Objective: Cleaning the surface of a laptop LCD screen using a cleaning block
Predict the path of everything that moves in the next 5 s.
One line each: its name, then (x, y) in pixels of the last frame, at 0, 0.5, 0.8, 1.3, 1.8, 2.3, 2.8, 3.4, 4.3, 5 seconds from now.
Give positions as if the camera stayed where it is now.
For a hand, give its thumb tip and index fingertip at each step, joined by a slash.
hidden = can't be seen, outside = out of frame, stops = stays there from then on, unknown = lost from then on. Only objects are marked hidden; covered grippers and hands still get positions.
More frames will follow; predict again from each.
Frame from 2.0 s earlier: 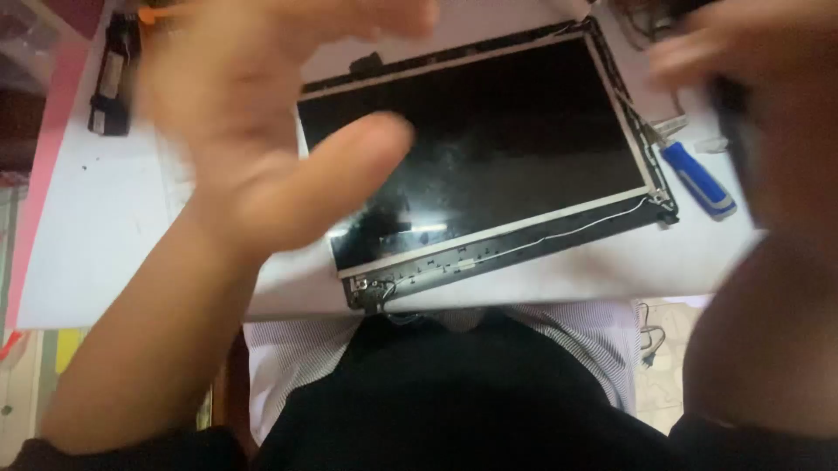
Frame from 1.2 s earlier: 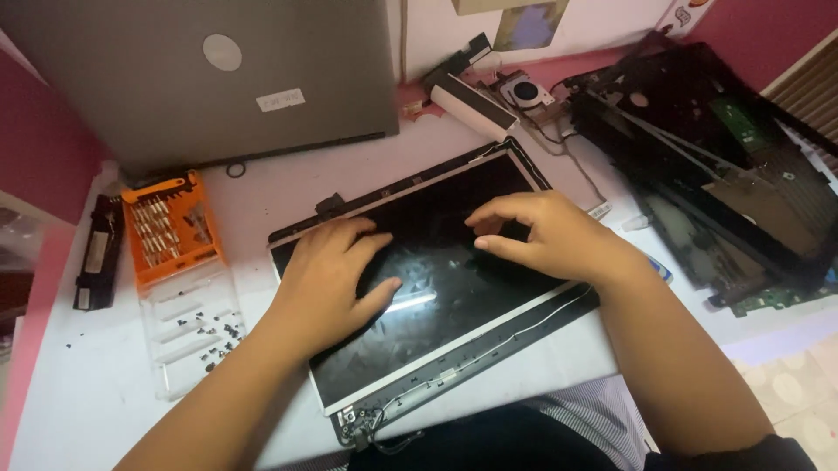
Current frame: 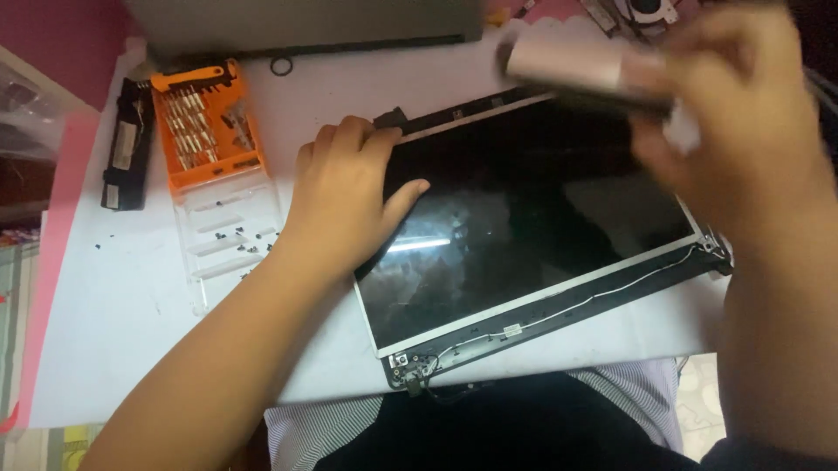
white cleaning block with brush: (583, 72) (508, 217) (461, 238) (549, 194) (528, 193) (591, 156) (452, 251) (652, 159) (647, 167) (495, 165)
left hand: (421, 185)/(396, 134) (416, 175)/(402, 142) (394, 174)/(405, 138) (359, 186)/(400, 132) (361, 189)/(402, 132) (362, 184)/(399, 134) (369, 180)/(399, 133) (366, 181)/(401, 134) (372, 182)/(403, 134) (429, 191)/(429, 143)
right hand: (651, 114)/(639, 55) (520, 295)/(523, 206) (462, 285)/(465, 234) (550, 231)/(557, 194) (530, 234)/(544, 196) (596, 196)/(606, 161) (462, 282)/(454, 254) (635, 201)/(650, 169) (657, 203)/(661, 170) (504, 199)/(491, 154)

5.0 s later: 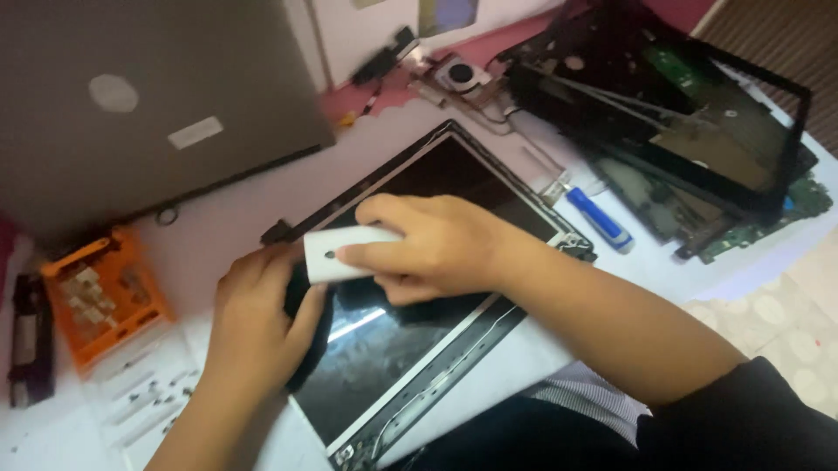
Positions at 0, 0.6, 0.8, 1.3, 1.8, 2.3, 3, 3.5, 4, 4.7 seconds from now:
white cleaning block with brush: (356, 254) (412, 211) stops
small clear spray bottle: (592, 188) (594, 190) (595, 191) (553, 176) (390, 278) (373, 304) (371, 299) (382, 288) (363, 353) (394, 284)
left hand: (320, 287)/(309, 246) (325, 292)/(313, 250) (328, 290)/(317, 250) (296, 280)/(315, 252) (360, 310)/(346, 276) (322, 291)/(328, 308) (343, 303)/(342, 290) (279, 275)/(282, 245) (292, 275)/(296, 251) (290, 275)/(296, 250)
right hand: (379, 276)/(345, 250) (540, 159)/(519, 129) (625, 189)/(599, 187) (570, 157)/(545, 167) (391, 298)/(387, 274) (370, 317)/(369, 301) (374, 306)/(361, 290) (380, 296)/(345, 291) (382, 354)/(351, 352) (401, 285)/(375, 286)

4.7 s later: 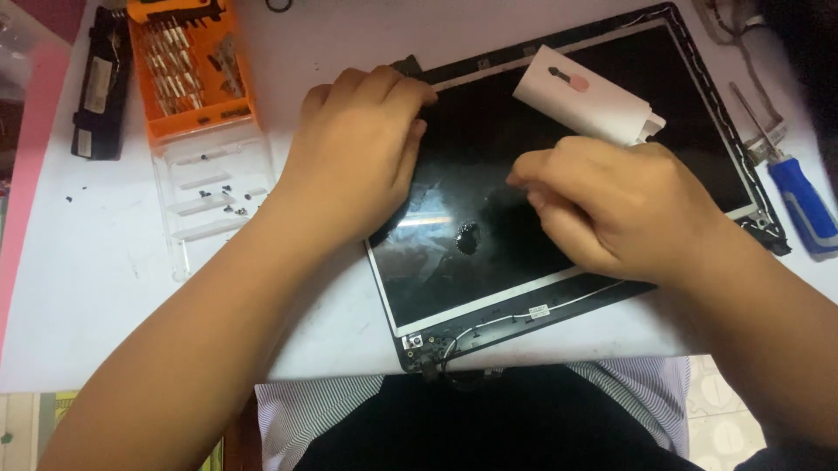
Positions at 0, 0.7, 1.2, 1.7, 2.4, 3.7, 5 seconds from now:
white cleaning block with brush: (587, 99) (586, 99) (522, 163) outside outside (468, 80) (534, 131)
small clear spray bottle: (526, 187) (654, 59) (594, 148) (523, 142) (451, 155) hidden hidden
left hand: (410, 128)/(427, 100) (408, 125)/(425, 97) (520, 218)/(522, 77) outside outside (459, 119)/(440, 39) (383, 106)/(357, 86)
right hand: (555, 188)/(518, 177) (586, 147)/(626, 37) (524, 228)/(562, 127) (532, 165)/(494, 124) (466, 164)/(440, 140) (678, 53)/outside (535, 168)/(543, 126)

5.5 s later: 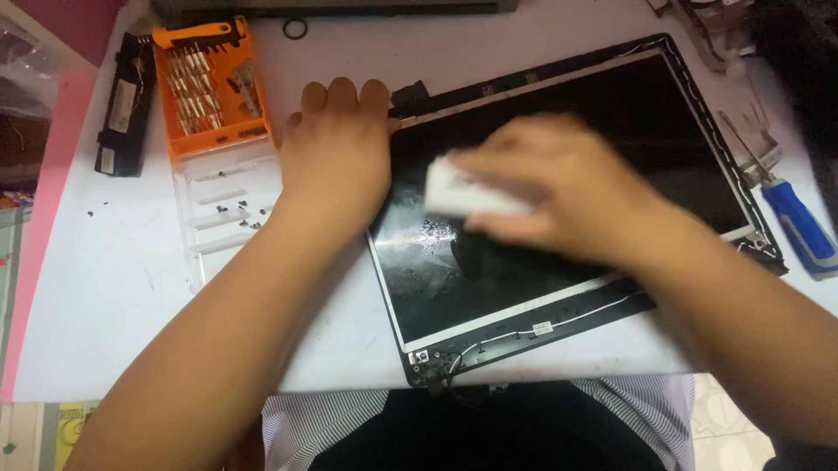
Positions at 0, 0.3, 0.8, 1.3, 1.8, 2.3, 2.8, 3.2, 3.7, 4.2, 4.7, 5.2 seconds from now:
white cleaning block with brush: (482, 192) (509, 244) (487, 275) (461, 275) (495, 222) (558, 149) (560, 161) (454, 294) (488, 247) (458, 324) (398, 229) (455, 285)
laptop LCD screen assembly: (547, 205) (547, 205) (547, 205) (547, 205) (547, 205) (542, 206) (559, 220) (555, 215) (562, 201) (546, 198) stops
left hand: (387, 126)/(368, 107) (389, 127)/(363, 109) (391, 123)/(363, 111) (393, 121)/(367, 109) (385, 122)/(362, 107) (365, 124)/(368, 126) (391, 175)/(372, 173) (386, 181)/(371, 176) (390, 178)/(371, 184) (386, 177)/(376, 178) (380, 175)/(373, 181) (387, 182)/(371, 184)
right hand: (483, 227)/(454, 159) (517, 269)/(467, 223) (496, 301)/(448, 254) (465, 300)/(424, 251) (499, 254)/(477, 193) (545, 182)/(552, 126) (547, 188)/(569, 137) (440, 328)/(453, 274) (483, 279)/(488, 227) (473, 349)/(428, 303) (411, 253)/(376, 200) (469, 303)/(432, 260)

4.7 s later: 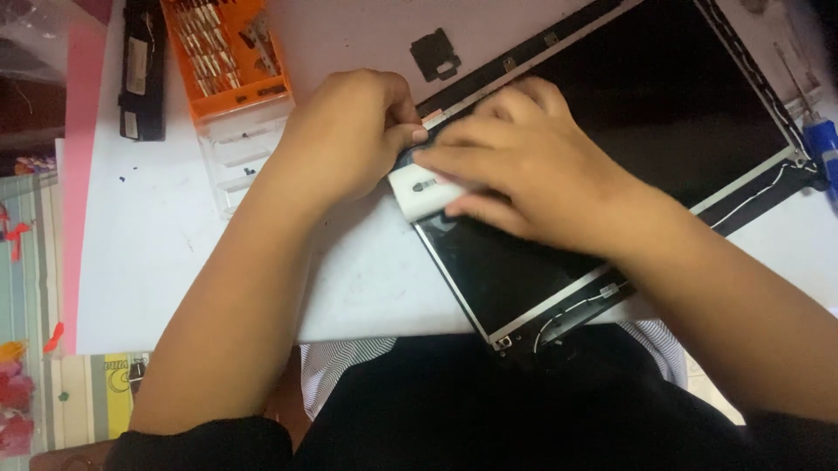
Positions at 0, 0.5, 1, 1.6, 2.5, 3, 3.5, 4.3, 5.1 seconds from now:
white cleaning block with brush: (439, 187) (493, 241) (517, 291) (521, 309) (521, 306) (649, 180) (652, 221) (459, 148) (453, 193)
laptop LCD screen assembly: (587, 157) (585, 157) (584, 155) (580, 160) (582, 163) (588, 168) (588, 173) (591, 183) (595, 180)
right hand: (450, 210)/(417, 159) (508, 258)/(471, 217) (541, 316)/(488, 271) (546, 326)/(500, 289) (533, 322)/(497, 287) (669, 193)/(636, 160) (691, 236)/(648, 193) (472, 169)/(438, 123) (467, 205)/(425, 169)

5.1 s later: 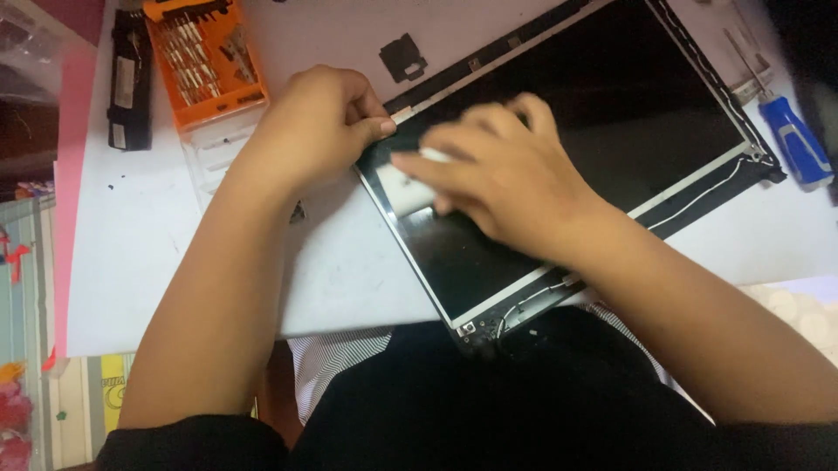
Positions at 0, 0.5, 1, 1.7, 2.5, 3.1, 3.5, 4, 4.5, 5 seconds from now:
white cleaning block with brush: (422, 183) (491, 292) (474, 297) (441, 167) (392, 147) (414, 185) (396, 162) (395, 159) (479, 115) (432, 150)
laptop LCD screen assembly: (550, 161) (548, 160) (549, 167) (553, 176) (549, 178) (555, 185) (555, 185) (556, 182) (561, 183) (565, 182)
left hand: (388, 127)/(379, 135) (388, 129)/(375, 137) (394, 128)/(378, 135) (389, 123)/(379, 130) (358, 103)/(373, 101) (396, 147)/(383, 121) (378, 139)/(372, 142) (366, 218)/(373, 148) (376, 202)/(385, 150) (373, 204)/(383, 155)
right hand: (437, 195)/(393, 161) (505, 303)/(462, 288) (482, 309)/(447, 290) (454, 196)/(420, 146) (407, 165)/(364, 132) (428, 209)/(385, 181) (405, 189)/(371, 149) (414, 184)/(365, 148) (500, 130)/(448, 90) (462, 165)/(406, 131)

